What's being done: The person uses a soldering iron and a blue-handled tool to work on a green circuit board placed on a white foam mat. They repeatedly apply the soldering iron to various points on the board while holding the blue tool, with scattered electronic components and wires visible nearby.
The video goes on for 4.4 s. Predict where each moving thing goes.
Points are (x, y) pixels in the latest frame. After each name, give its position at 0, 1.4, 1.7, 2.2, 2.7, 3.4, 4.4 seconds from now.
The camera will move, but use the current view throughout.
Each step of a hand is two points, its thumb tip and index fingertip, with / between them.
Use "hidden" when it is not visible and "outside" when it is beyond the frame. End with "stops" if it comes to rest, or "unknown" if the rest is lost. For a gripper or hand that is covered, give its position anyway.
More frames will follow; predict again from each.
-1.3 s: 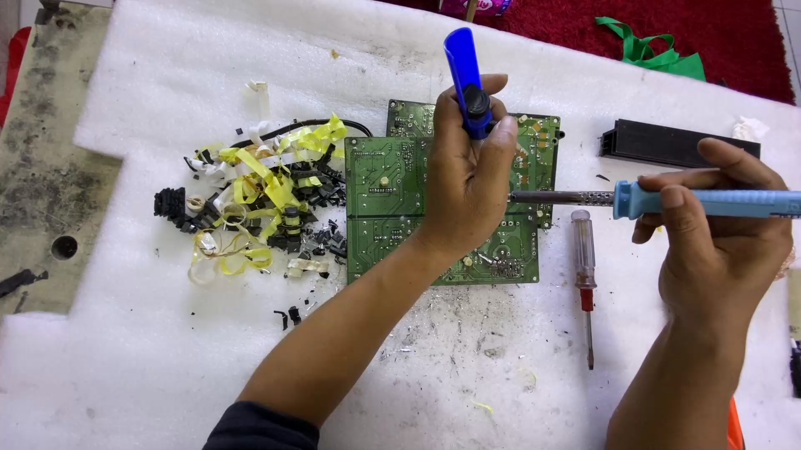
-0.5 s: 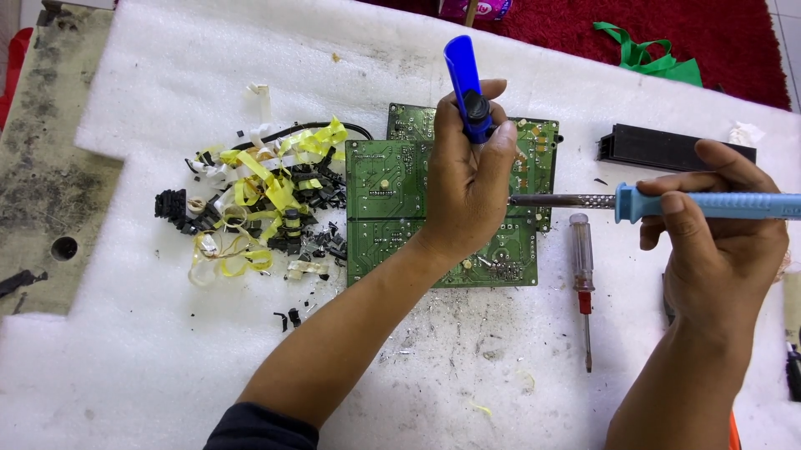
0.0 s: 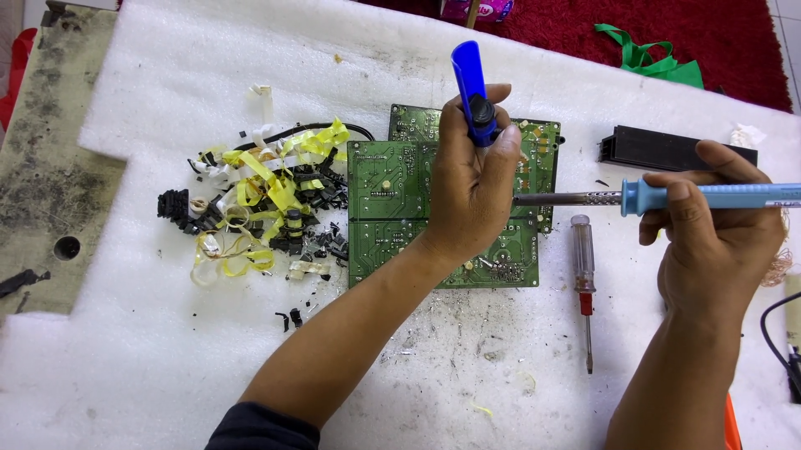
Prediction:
light blue soldering iron: (655, 198) (675, 200) (660, 199) (654, 197) (651, 199) (646, 205) (727, 200)
blue desoldering pump: (481, 121) (431, 102) (422, 101) (439, 101) (444, 104) (461, 111) (470, 104)
left hand: (508, 133)/(507, 97) (434, 85)/(461, 96) (424, 89)/(441, 68) (458, 98)/(468, 76) (470, 106)/(474, 79) (492, 118)/(488, 87) (479, 123)/(505, 131)
right hand: (676, 173)/(698, 146) (716, 171)/(723, 167) (695, 170)/(701, 167) (687, 169)/(691, 166) (682, 171)/(688, 168) (663, 190)/(691, 166) (794, 181)/(793, 175)

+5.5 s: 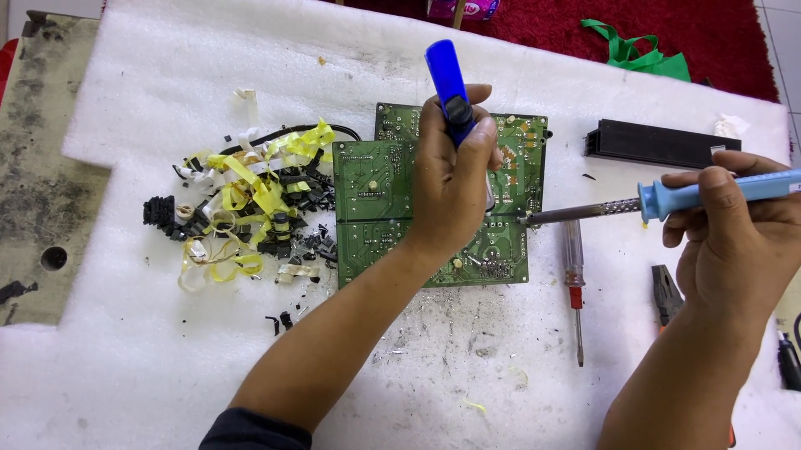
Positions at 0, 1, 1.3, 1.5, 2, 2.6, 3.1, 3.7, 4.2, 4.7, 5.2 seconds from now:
light blue soldering iron: (670, 199) (659, 195) (659, 197) (660, 202) (659, 195) (710, 211) (671, 227) (645, 220) (633, 211) (634, 197) (638, 179)
blue desoldering pump: (459, 121) (479, 118) (477, 125) (480, 130) (491, 140) (449, 138) (437, 112) (482, 127) (443, 109) (402, 86) (359, 42)
left hand: (484, 126)/(487, 98) (496, 125)/(499, 84) (499, 131)/(493, 87) (507, 138)/(498, 93) (520, 151)/(513, 106) (423, 131)/(474, 164) (446, 103)/(466, 68) (506, 131)/(523, 126) (474, 106)/(484, 102) (436, 85)/(433, 60) (390, 48)/outside
right hand: (712, 163)/(720, 165) (688, 166)/(692, 160) (679, 169)/(691, 154) (683, 176)/(698, 152) (686, 165)/(695, 153) (769, 181)/(769, 166) (708, 189)/(716, 174) (677, 182)/(682, 172) (665, 176)/(673, 168) (680, 170)/(682, 163) (667, 183)/(690, 167)

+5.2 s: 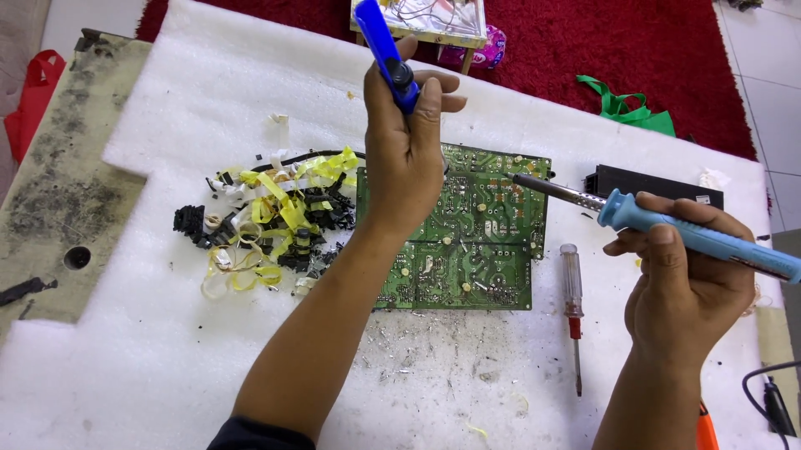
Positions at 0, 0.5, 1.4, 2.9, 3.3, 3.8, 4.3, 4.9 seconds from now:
light blue soldering iron: (636, 217) (624, 213) (577, 218) (594, 218) (631, 214) (701, 212) (780, 226) outside
blue desoldering pump: (402, 84) (407, 93) (412, 95) (417, 100) (411, 96) (450, 142) (411, 167) (463, 241)
green circuit board with black stripe: (442, 240) (442, 240) (442, 240) (442, 240) (442, 240) (442, 240) (442, 238) (496, 296)
left hand: (429, 91)/(414, 47) (433, 98)/(401, 51) (436, 100)/(422, 58) (444, 106)/(432, 65) (439, 101)/(433, 64) (468, 154)/(461, 134) (437, 186)/(425, 178) (487, 269)/(480, 257)
right hand: (662, 223)/(682, 210) (671, 215)/(668, 205) (615, 218)/(607, 204) (638, 215)/(627, 205) (684, 211)/(674, 204) (767, 219)/(755, 211) outside outside

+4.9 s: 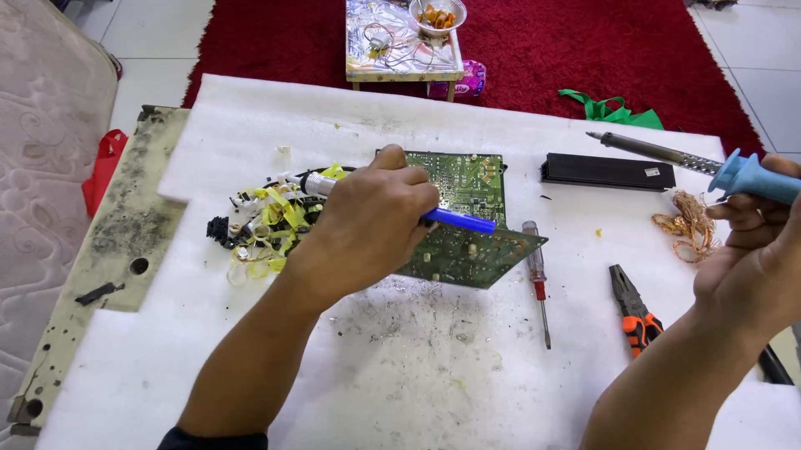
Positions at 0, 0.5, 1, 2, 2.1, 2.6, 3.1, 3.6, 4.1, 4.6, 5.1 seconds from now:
light blue soldering iron: (747, 176) (746, 179) (752, 182) (553, 194) (557, 195) (589, 192) (589, 198) (590, 200) (588, 199) (586, 199) (583, 210)
blue desoldering pump: (407, 207) (380, 212) (392, 175) (340, 165) (332, 169) (355, 177) (375, 190) (380, 194) stops
green circuit board with black stripe: (438, 247) (428, 226) (418, 251) (409, 236) stops
left hand: (430, 228)/(420, 218) (405, 213)/(401, 208) (412, 204)/(399, 197) (357, 162)/(349, 147) (345, 165)/(341, 150) (365, 177)/(369, 156) (394, 195)/(387, 167) (398, 199)/(390, 168) stops
right hand: outside/(769, 163) outside/(771, 164) outside/(778, 172) (580, 168)/(577, 179) (588, 167)/(585, 177) (624, 160)/(617, 171) (622, 163)/(618, 168) (622, 163)/(617, 170) (620, 162)/(614, 169) (615, 163)/(611, 172) (597, 183)/(601, 192)

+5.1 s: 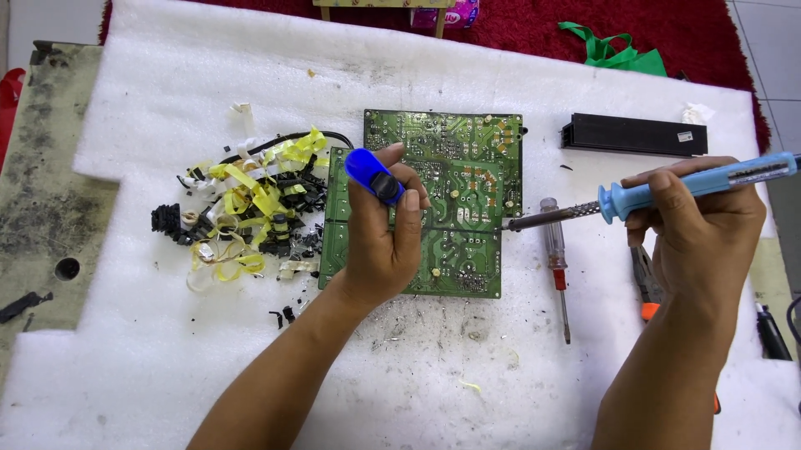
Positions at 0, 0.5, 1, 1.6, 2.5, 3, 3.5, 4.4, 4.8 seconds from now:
light blue soldering iron: (632, 199) (637, 210) (636, 219) (631, 225) (640, 227) (644, 223) (640, 222) (628, 235) (626, 236)
blue desoldering pump: (387, 189) (385, 185) (378, 180) (379, 180) (380, 179) (376, 175) stops
right hand: (655, 167)/(659, 178) (661, 183)/(656, 193) (654, 206)/(653, 193) (653, 214)/(653, 192) (663, 219)/(663, 215) (674, 211)/(664, 217) (668, 211)/(662, 211) (654, 240)/(647, 227) (651, 244)/(646, 230)

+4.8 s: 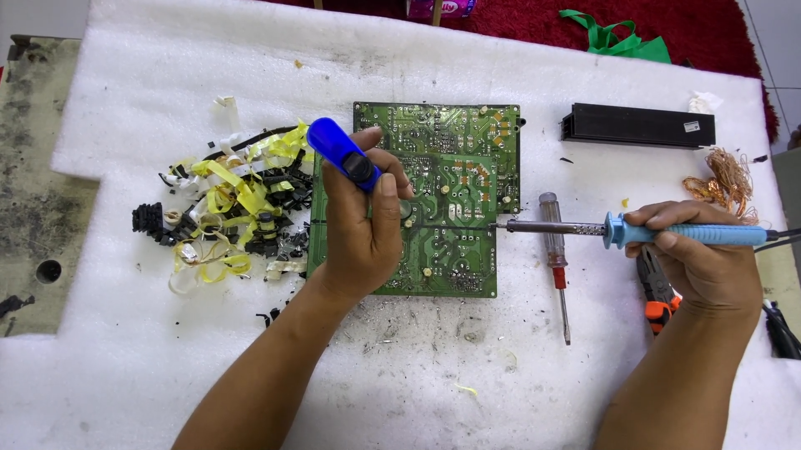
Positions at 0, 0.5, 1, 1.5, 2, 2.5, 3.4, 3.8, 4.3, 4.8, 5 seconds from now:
light blue soldering iron: (630, 231) (628, 234) (629, 234) (630, 239) (626, 237) (627, 240) (680, 216) (658, 211) (640, 205) stops
blue desoldering pump: (359, 170) (358, 169) (352, 174) (447, 192) (444, 194) (435, 188) (477, 209) (395, 178) (392, 164) (398, 165) (403, 168)
left hand: (387, 180)/(379, 141) (387, 180)/(378, 140) (378, 181)/(369, 143) (478, 204)/(463, 162) (474, 204)/(464, 179) (465, 195)/(453, 169) (503, 219)/(502, 194) (353, 173)/(427, 214) (394, 153)/(400, 123) (418, 165)/(418, 135) (424, 169)/(422, 137)
right hand: (656, 239)/(651, 225) (655, 244)/(650, 228) (658, 243)/(652, 226) (655, 246)/(646, 233) (656, 245)/(647, 229) (654, 252)/(648, 237) (726, 214)/(715, 199) (709, 188)/(695, 181) (687, 176)/(677, 176) stops

